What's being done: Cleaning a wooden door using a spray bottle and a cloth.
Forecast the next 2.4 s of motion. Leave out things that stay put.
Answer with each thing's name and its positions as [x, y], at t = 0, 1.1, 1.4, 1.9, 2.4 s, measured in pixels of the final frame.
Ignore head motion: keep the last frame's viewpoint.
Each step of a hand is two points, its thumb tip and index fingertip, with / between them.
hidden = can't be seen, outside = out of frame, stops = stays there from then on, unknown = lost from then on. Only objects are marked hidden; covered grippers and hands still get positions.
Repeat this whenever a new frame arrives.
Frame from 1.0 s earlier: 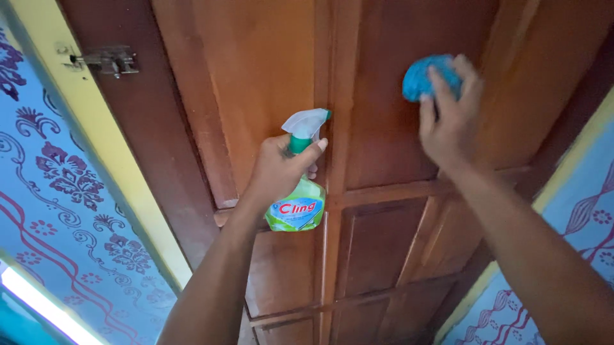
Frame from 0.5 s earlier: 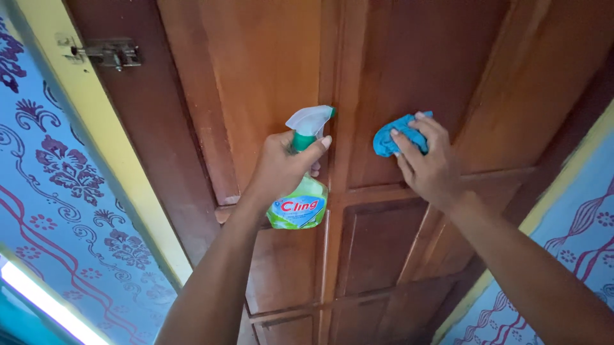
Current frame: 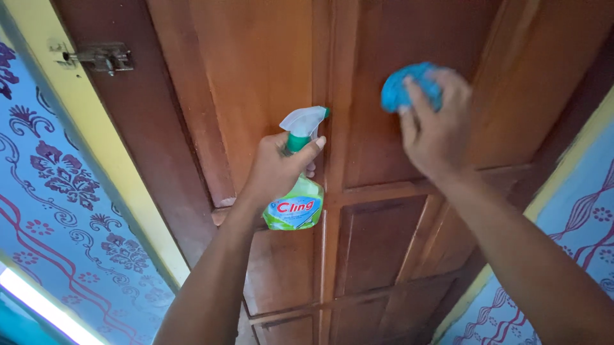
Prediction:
green Cling spray bottle: [296, 180] [306, 157] stops
blue cloth: [411, 87] [379, 60] [376, 99] [416, 72] [436, 57]
left hand: [320, 142]/[315, 157] [332, 112]/[324, 129] stops
right hand: [410, 104]/[414, 75] [376, 90]/[370, 57] [371, 121]/[365, 93] [412, 94]/[417, 62] [426, 81]/[432, 52]

